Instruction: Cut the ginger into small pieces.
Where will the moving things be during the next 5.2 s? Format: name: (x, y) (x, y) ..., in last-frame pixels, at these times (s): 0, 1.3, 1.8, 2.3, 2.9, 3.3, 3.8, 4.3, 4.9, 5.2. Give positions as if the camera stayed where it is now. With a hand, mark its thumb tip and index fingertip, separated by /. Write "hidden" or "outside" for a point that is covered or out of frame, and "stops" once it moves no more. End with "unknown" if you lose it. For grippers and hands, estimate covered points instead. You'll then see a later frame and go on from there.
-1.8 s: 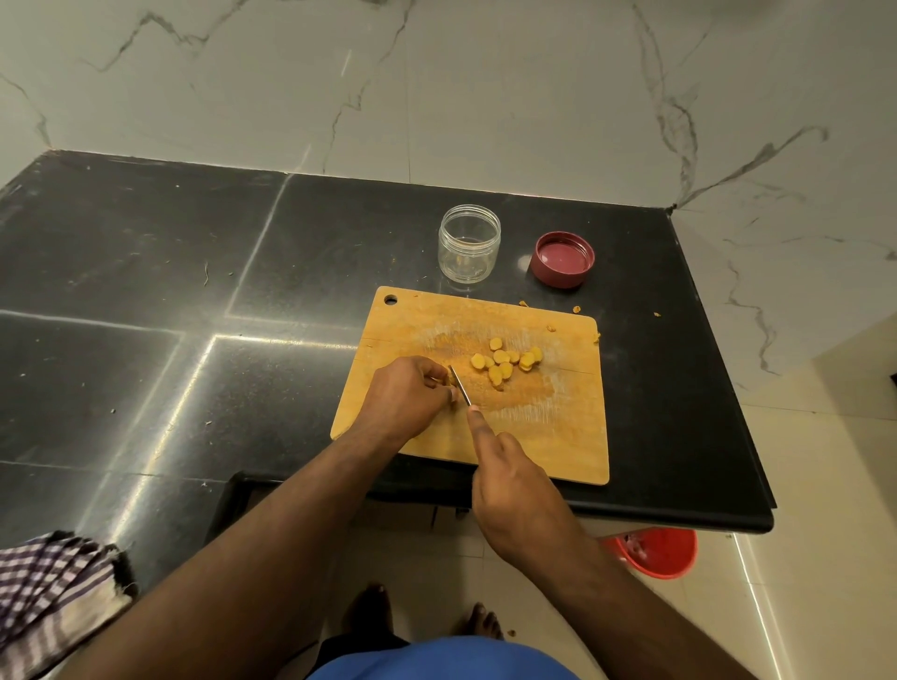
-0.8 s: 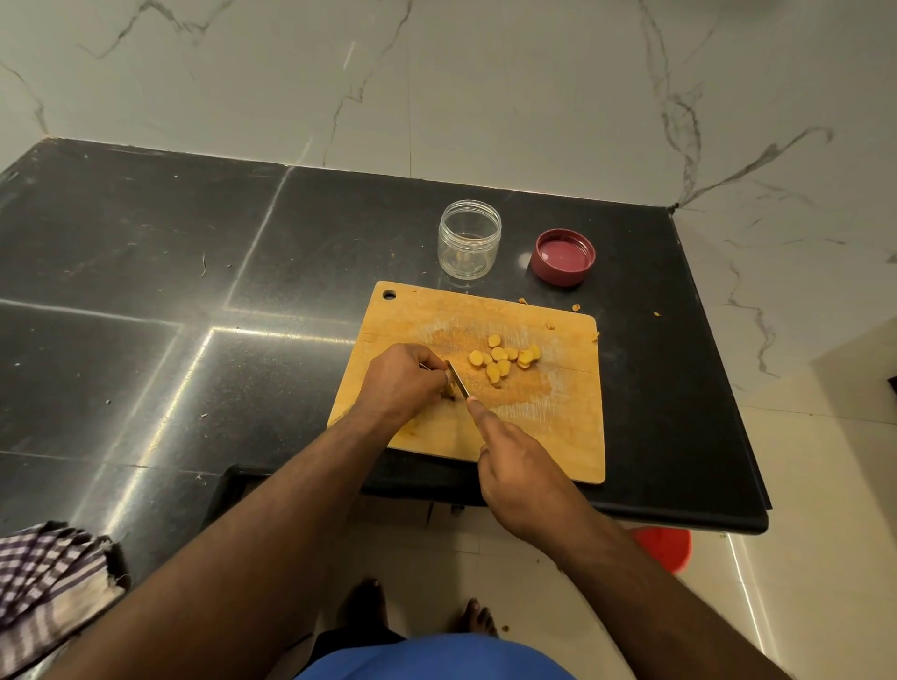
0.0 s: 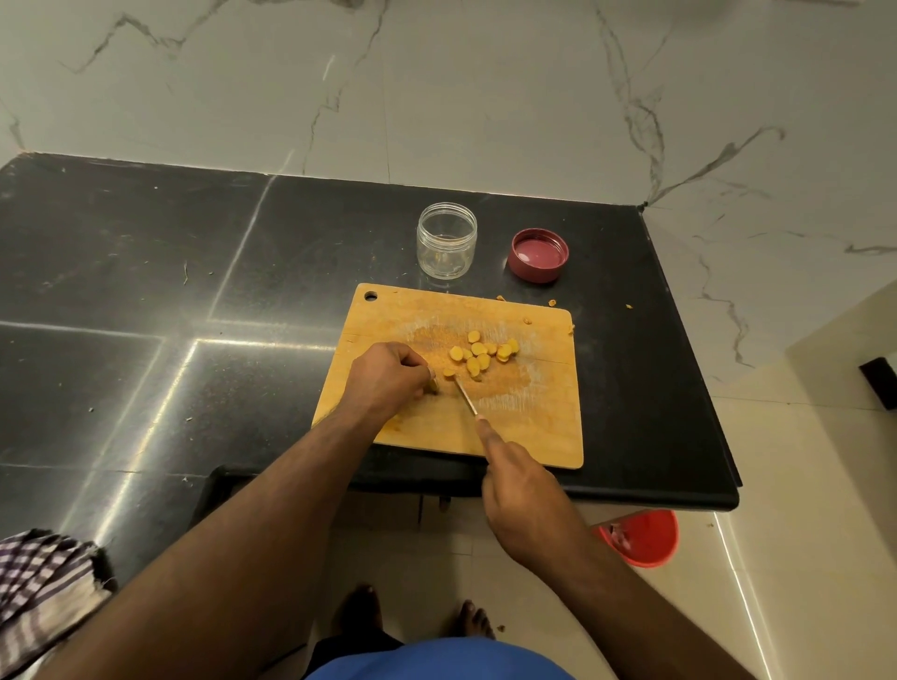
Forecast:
yellow-handled knife: (474, 409) (450, 390) (448, 388) (441, 385) (455, 408) (482, 396) (467, 407) (489, 407) (551, 388) (547, 380)
pile of round ginger slices: (482, 353) (482, 353) (482, 353) (482, 353) (482, 353) (482, 353) (482, 353) (482, 353) (482, 353) (500, 349)
left hand: (428, 369)/(430, 373) (431, 373)/(433, 373) (422, 369)/(430, 378) (424, 372)/(430, 380) (429, 371)/(432, 372) (420, 378)/(428, 362) (414, 381)/(420, 359) (428, 367)/(419, 367) (426, 330)/(422, 315) (495, 352)/(500, 322)
right hand: (490, 461)/(488, 403) (461, 432)/(454, 382) (468, 428)/(450, 379) (469, 420)/(441, 376) (466, 455)/(458, 400) (493, 430)/(482, 378) (480, 442)/(470, 390) (503, 439)/(495, 388) (558, 418)/(556, 373) (551, 407)/(551, 366)

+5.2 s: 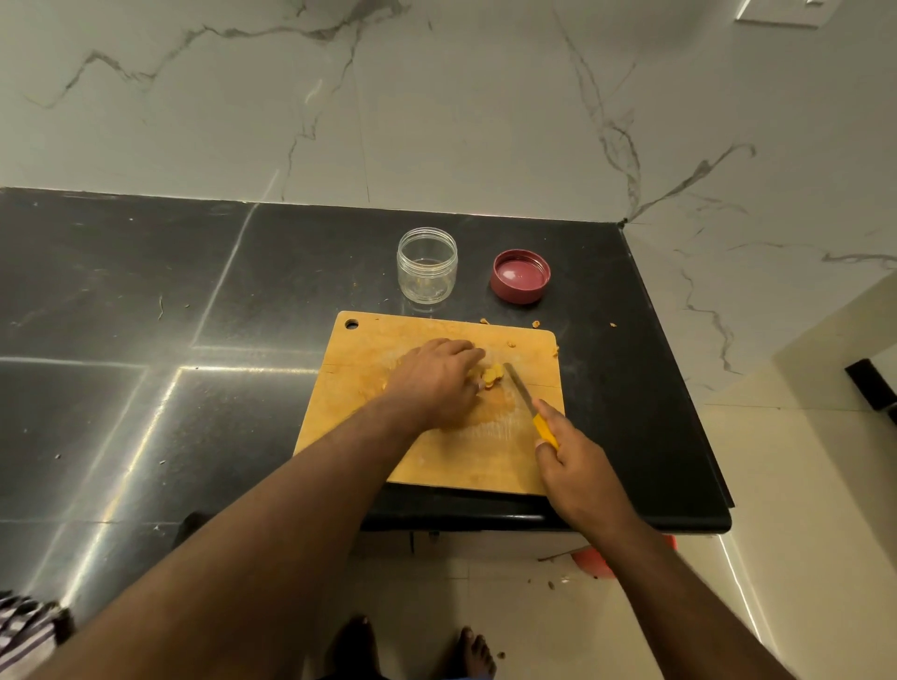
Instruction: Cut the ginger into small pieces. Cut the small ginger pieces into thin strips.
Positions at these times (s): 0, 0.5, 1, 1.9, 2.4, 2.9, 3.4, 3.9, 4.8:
yellow-handled knife: (531, 407) (463, 428) (457, 435) (472, 422) (491, 422) (502, 442) (495, 423) (471, 412) (472, 416)
pile of round ginger slices: (484, 376) (416, 401) (408, 402) (388, 415) (368, 389) stops
ginger slice cut into thin strips: hidden hidden hidden hidden (405, 392) (453, 383) (451, 390) stops
left hand: (479, 378)/(483, 346) (404, 392)/(414, 378) (361, 370)/(379, 354) (376, 367)/(382, 355) (409, 382)/(413, 375) (445, 372)/(457, 371) (444, 388)/(445, 375) stops
right hand: (536, 435)/(535, 392) (479, 463)/(469, 410) (464, 472)/(457, 420) (485, 453)/(482, 402) (497, 454)/(491, 408) (513, 474)/(503, 425) (503, 452)/(496, 405) (481, 445)/(476, 399) (479, 449)/(475, 401)

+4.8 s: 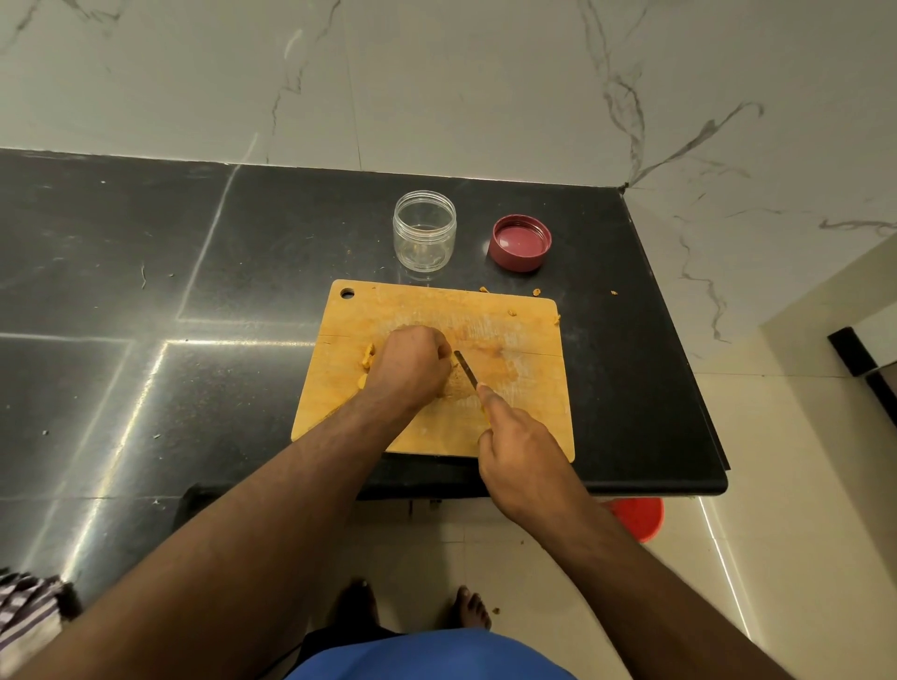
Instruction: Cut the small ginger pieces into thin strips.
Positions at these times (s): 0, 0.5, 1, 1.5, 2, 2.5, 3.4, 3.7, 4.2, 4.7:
right hand: (485, 418)/(479, 371) (478, 419)/(470, 373) (484, 416)/(477, 368) (482, 432)/(474, 383) (480, 416)/(475, 367) (482, 441)/(477, 392) (486, 445)/(478, 389) (478, 422)/(474, 372) (475, 437)/(468, 383) (472, 418)/(465, 370)

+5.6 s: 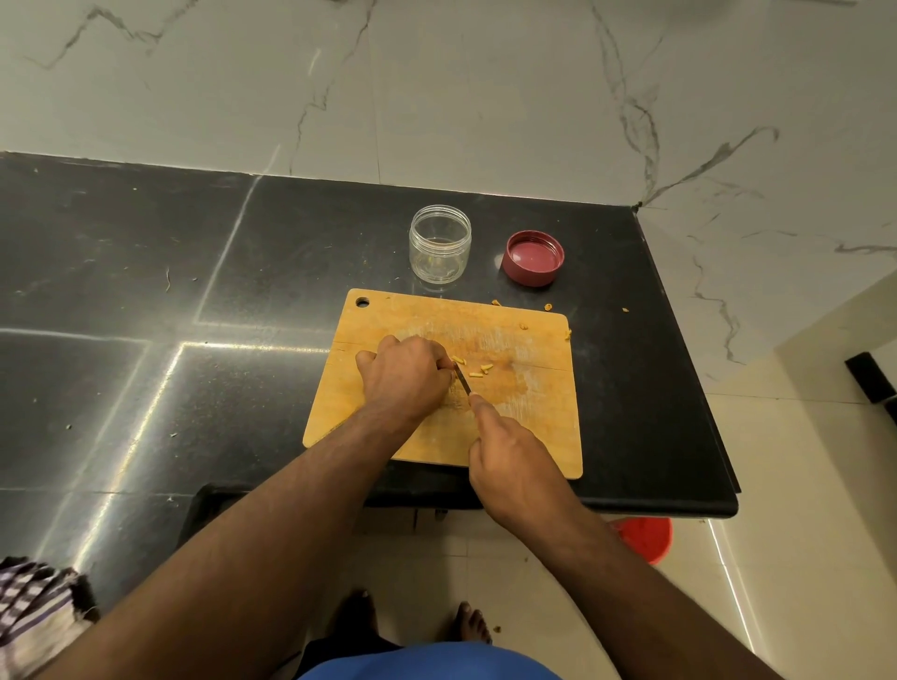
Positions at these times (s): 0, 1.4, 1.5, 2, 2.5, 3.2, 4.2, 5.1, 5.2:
yellow-handled knife: (468, 391) (469, 397) (497, 404) (505, 419) (503, 417) (502, 416) (473, 393) stops
ginger slice cut into thin strips: (460, 369) (496, 373) stops
ginger slice: hidden (413, 374) (414, 375) (416, 377) (436, 380) (458, 369) stops
left hand: (449, 358)/(446, 361) (398, 365)/(402, 354) (409, 371)/(406, 359) (416, 365)/(410, 358) (423, 345)/(431, 345) (453, 362)/(454, 355) stops
right hand: (478, 428)/(472, 381) (480, 437)/(482, 390) (500, 445)/(505, 397) (508, 461)/(511, 412) (509, 455)/(508, 406) (509, 451)/(506, 403) (482, 435)/(478, 387) stops

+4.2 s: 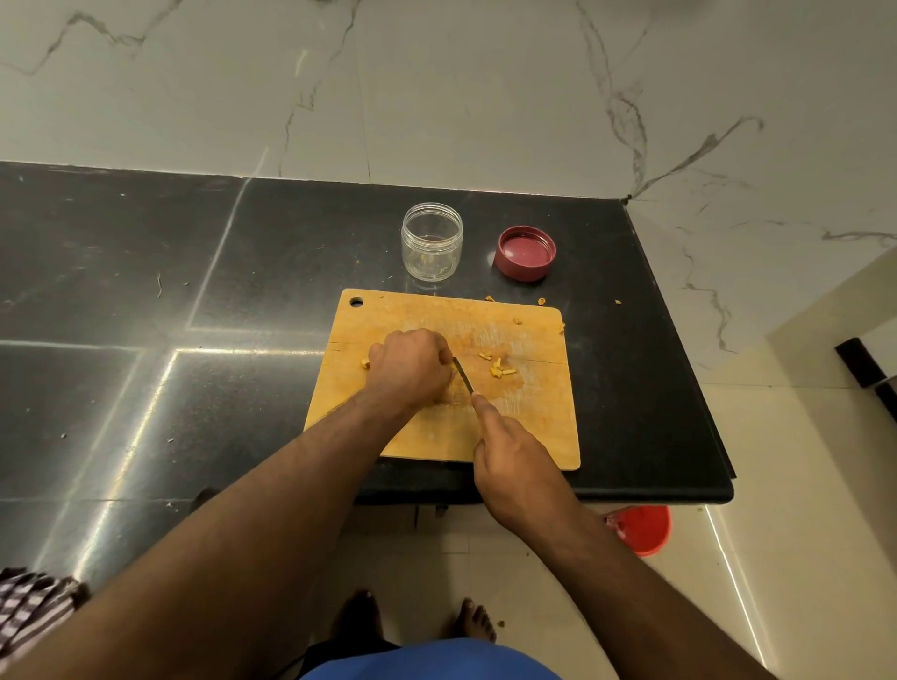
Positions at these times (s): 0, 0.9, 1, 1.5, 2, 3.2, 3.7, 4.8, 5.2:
yellow-handled knife: (469, 388) (469, 392) (467, 389) (486, 401) (480, 401) (465, 387) (484, 397) (481, 398) (461, 389)
right hand: (480, 430)/(474, 383) (478, 431)/(473, 383) (477, 429)/(470, 382) (493, 442)/(490, 391) (491, 434)/(482, 392) (473, 425)/(468, 378) (489, 441)/(486, 391) (484, 442)/(482, 388) (470, 429)/(464, 380)

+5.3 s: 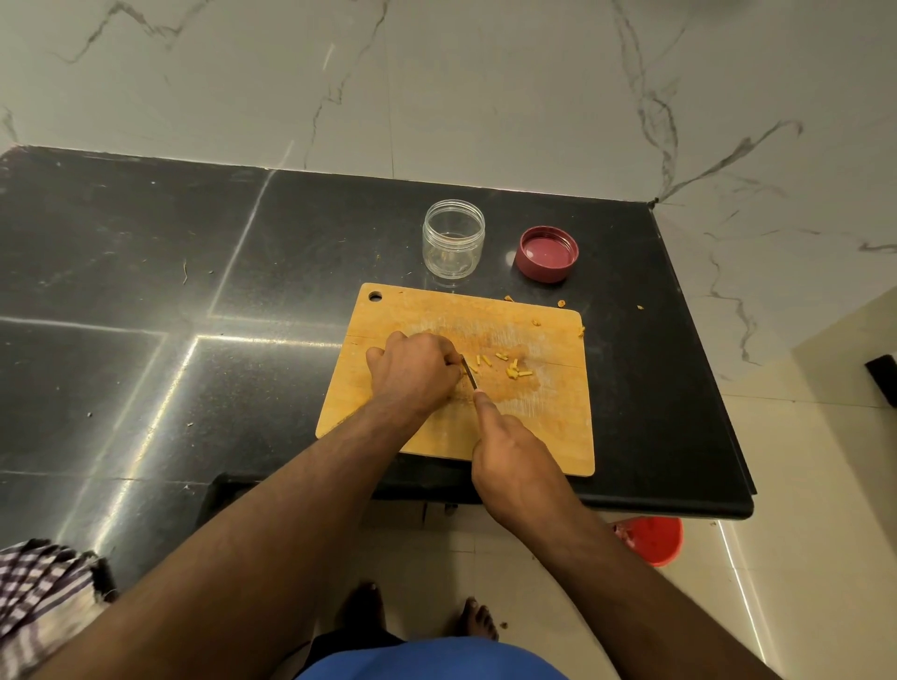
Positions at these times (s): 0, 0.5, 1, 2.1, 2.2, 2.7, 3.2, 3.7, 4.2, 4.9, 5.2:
yellow-handled knife: (474, 386) (493, 398) (472, 386) (473, 393) (479, 407) (480, 392) (492, 395) (495, 398) (499, 414) (487, 416) (486, 416)
left hand: (456, 356)/(456, 356) (455, 358)/(454, 357) (454, 356)/(453, 359) (451, 356)/(452, 361) (451, 356)/(451, 361) (433, 353)/(442, 346) (404, 342)/(414, 336) (384, 341)/(399, 334) (386, 346)/(396, 330) (387, 343)/(387, 326) (383, 353)/(391, 338)
right hand: (483, 430)/(479, 379) (497, 443)/(496, 388) (483, 429)/(476, 378) (481, 437)/(477, 387) (484, 451)/(481, 400) (486, 434)/(484, 383) (495, 439)/(497, 389) (492, 440)/(495, 391) (505, 458)/(506, 407) (494, 457)/(493, 405) (494, 459)/(492, 407)

